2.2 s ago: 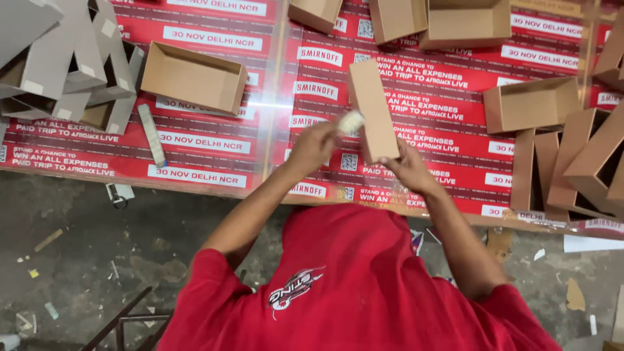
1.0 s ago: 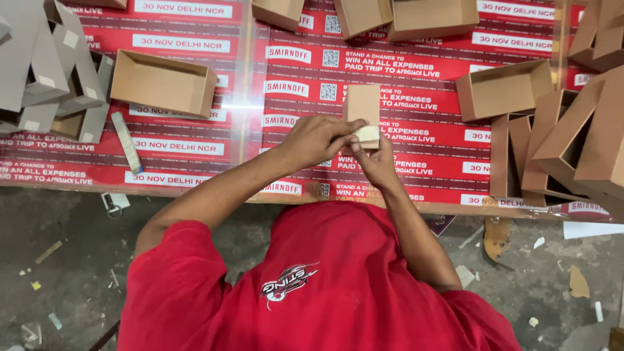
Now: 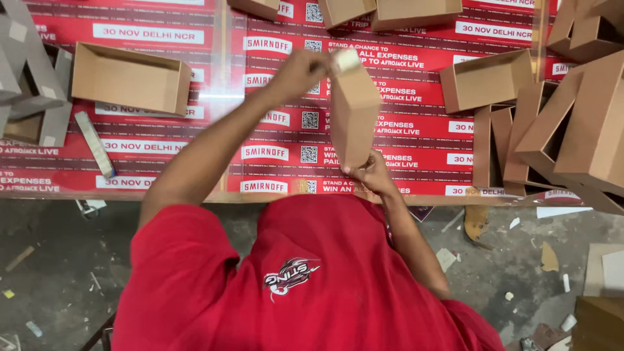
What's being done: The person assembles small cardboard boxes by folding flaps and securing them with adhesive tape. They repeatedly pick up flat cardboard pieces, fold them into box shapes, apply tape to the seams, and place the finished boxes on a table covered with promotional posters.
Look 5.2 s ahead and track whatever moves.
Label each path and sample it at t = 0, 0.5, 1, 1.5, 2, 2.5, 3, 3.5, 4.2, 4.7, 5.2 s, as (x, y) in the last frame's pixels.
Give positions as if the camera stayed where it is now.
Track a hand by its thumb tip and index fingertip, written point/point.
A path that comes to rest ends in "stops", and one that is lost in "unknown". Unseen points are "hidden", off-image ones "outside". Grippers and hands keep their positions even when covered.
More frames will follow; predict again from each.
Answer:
blue-handled tool with white wrapped tip: (343, 61) (359, 99) (342, 68) (339, 104) (338, 110) (395, 132) (370, 134) (344, 72) (327, 23) (304, 110) (312, 137)
brown cardboard box: (354, 115) (361, 131) (358, 108) (356, 116) (363, 90) outside outside outside stops
brown cardboard box: hidden hidden hidden hidden hidden hidden hidden outside outside (351, 117) (357, 129)
left hand: (332, 64)/(336, 66) (341, 108)/(345, 98) (339, 73)/(344, 64) (329, 106)/(337, 103) (335, 112)/(338, 101) (398, 130)/(403, 130) (372, 130)/(375, 132) (354, 76)/(345, 57) (314, 21)/(319, 10) (310, 123)/(308, 107) (314, 133)/(315, 124)
right hand: (343, 165)/(347, 151) (358, 160)/(363, 141) (374, 107)/(410, 87) (352, 133)/(400, 89) (378, 119)/(381, 110) outside outside (530, 109)/(543, 91) (461, 65)/(472, 44) (370, 113)/(373, 90) (324, 172)/(334, 160)

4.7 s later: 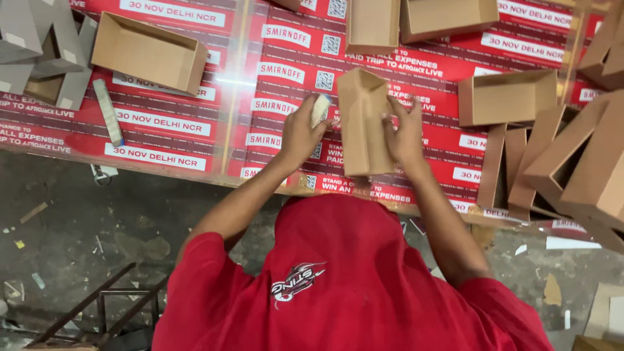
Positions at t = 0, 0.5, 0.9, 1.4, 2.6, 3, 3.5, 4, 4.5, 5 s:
blue-handled tool with white wrapped tip: (320, 109) (323, 136) (375, 168) (371, 123) (399, 178) (414, 60) (342, 204) (334, 167) (333, 164) (308, 158)
brown cardboard box: (365, 122) (368, 134) (376, 131) (382, 149) (414, 131) (397, 138) (395, 145) outside outside outside
brown cardboard box: (372, 23) (372, 23) (372, 23) (372, 23) (372, 23) (372, 23) (372, 23) (372, 23) (372, 23) (376, 2)
left hand: (323, 122)/(324, 107) (326, 133)/(328, 124) (355, 168)/(371, 153) (355, 125)/(365, 120) (382, 170)/(400, 166) (417, 67)/(416, 65) (333, 196)/(345, 192) (330, 170)/(333, 160) (331, 167)/(330, 159) (311, 153)/(316, 148)
right hand: (384, 121)/(391, 99) (331, 173)/(342, 162) (373, 177)/(368, 169) (363, 183)/(370, 165) (380, 178)/(385, 166) (377, 182)/(382, 173) (377, 192)/(386, 178) (612, 237)/(608, 229) outside (390, 35)/(419, 3)

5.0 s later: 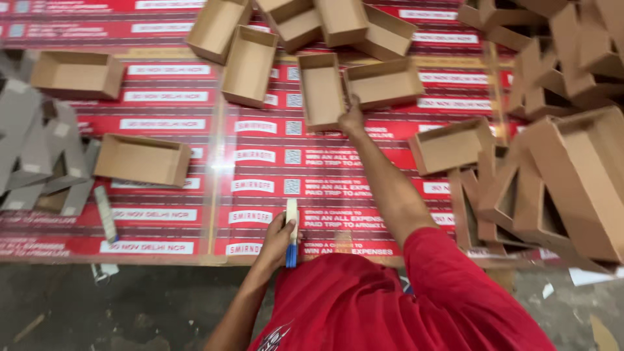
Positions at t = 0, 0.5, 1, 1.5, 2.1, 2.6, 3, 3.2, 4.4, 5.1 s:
blue-handled tool with white wrapped tip: (292, 222) (306, 175) (288, 156) (335, 200) (303, 124) (343, 175) (342, 193) (344, 200) (336, 120) (330, 157)
brown cardboard box: (322, 92) (323, 155) (350, 144) (325, 172) (325, 172) (340, 179) (349, 169) (353, 170) (351, 176) (352, 193)
left hand: (293, 217)/(297, 212) (302, 185)/(300, 175) (290, 161)/(285, 159) (328, 210)/(335, 194) (291, 134)/(294, 133) (325, 180)/(333, 165) (322, 190)/(330, 179) (333, 203)/(345, 190) (337, 130)/(343, 125) (328, 162)/(334, 156)
right hand: (339, 112)/(354, 87) (355, 177)/(345, 149) (351, 191)/(352, 165) (341, 214)/(341, 193) (335, 209)/(335, 196) (341, 206)/(341, 198) (342, 216)/(342, 209) (343, 220)/(341, 213) (350, 214)/(352, 199) (347, 216)/(349, 205)

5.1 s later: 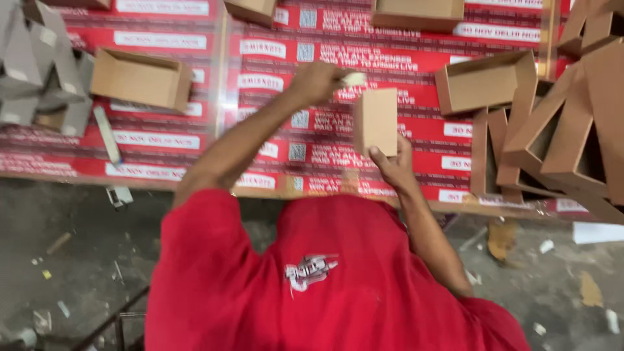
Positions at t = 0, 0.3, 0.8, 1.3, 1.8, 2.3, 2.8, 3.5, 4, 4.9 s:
blue-handled tool with white wrapped tip: (352, 79) (378, 123) (388, 74) (390, 136) (396, 152) (381, 92) (386, 94) (313, 159) (410, 113) (296, 152)
brown cardboard box: (376, 123) (380, 101) (380, 120) (402, 143) (397, 136) (371, 127) (367, 126) (367, 117) (374, 114) (367, 113)
left hand: (349, 85)/(356, 78) (360, 129)/(373, 120) (368, 74)/(374, 68) (374, 135)/(388, 127) (384, 157)/(390, 150) (362, 99)/(374, 84) (374, 100)/(383, 91) (308, 152)/(321, 150) (406, 114)/(412, 111) (302, 152)/(309, 147)
right hand: (368, 149)/(370, 136) (364, 157)/(365, 146) (369, 159)/(370, 151) (374, 165)/(380, 146) (376, 167)/(383, 148) (358, 165)/(360, 153) (395, 140)/(430, 120) (368, 138)/(407, 104) (377, 146)/(427, 128) (395, 98)/(405, 82)

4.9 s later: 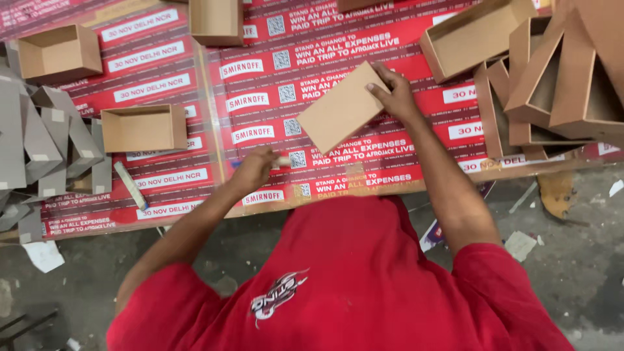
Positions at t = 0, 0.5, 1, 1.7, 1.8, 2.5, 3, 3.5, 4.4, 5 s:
blue-handled tool with white wrapped tip: (279, 162) (301, 129) (351, 121) (342, 107) (350, 95) (304, 94) (301, 98) (367, 139) (321, 54) (343, 156)
brown cardboard box: (343, 107) (362, 117) outside outside outside hidden hidden hidden hidden hidden
brown cardboard box: hidden outside outside outside outside (343, 74) (323, 89) (342, 86) (353, 100) (350, 102)
left hand: (284, 161)/(291, 154) (301, 126)/(302, 108) (353, 118)/(358, 109) (355, 115)/(344, 104) (359, 98)/(348, 78) (303, 99)/(307, 91) (293, 109)/(291, 102) (357, 155)/(356, 151) (312, 59)/(321, 39) (327, 167)/(343, 148)
right hand: (370, 85)/(378, 66) (400, 127)/(393, 100) outside outside (597, 167)/(594, 156) (369, 62)/(386, 15) (330, 105)/(312, 74) (339, 92)/(330, 56) (355, 150)/(355, 136) (355, 153)/(354, 141)

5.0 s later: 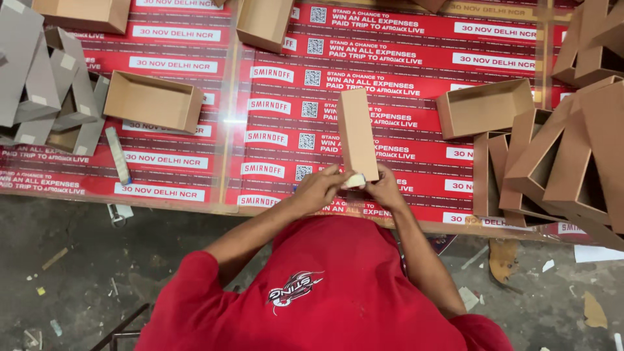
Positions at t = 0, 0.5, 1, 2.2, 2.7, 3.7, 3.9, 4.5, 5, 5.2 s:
blue-handled tool with white wrapped tip: (353, 180) (358, 84) (391, 145) (391, 93) (397, 154) (395, 110) (411, 110) (397, 140) (410, 188) (363, 202)
brown cardboard box: (358, 135) (363, 133) (388, 127) (388, 141) (405, 165) (393, 154) (392, 156) (390, 143) (385, 148) (379, 151)
brown cardboard box: (485, 109) (485, 109) (485, 109) (485, 109) (485, 109) (504, 104) (509, 102) stops
left hand: (334, 187)/(354, 173) (348, 89)/(359, 75) (370, 147)/(389, 133) (379, 95)/(383, 93) (385, 153)/(392, 152) (388, 106)/(398, 102) (406, 110)/(412, 109) (384, 144)/(395, 138) (406, 189)/(405, 185) (360, 205)/(373, 199)
right hand: (358, 181)/(358, 169) (360, 177)/(364, 155) (386, 160)/(383, 149) (378, 178)/(381, 166) (384, 186)/(394, 171) (418, 130)/(438, 121) (417, 132)/(430, 117) (422, 128)/(429, 113) (420, 135)/(422, 122) (418, 135)/(421, 125)

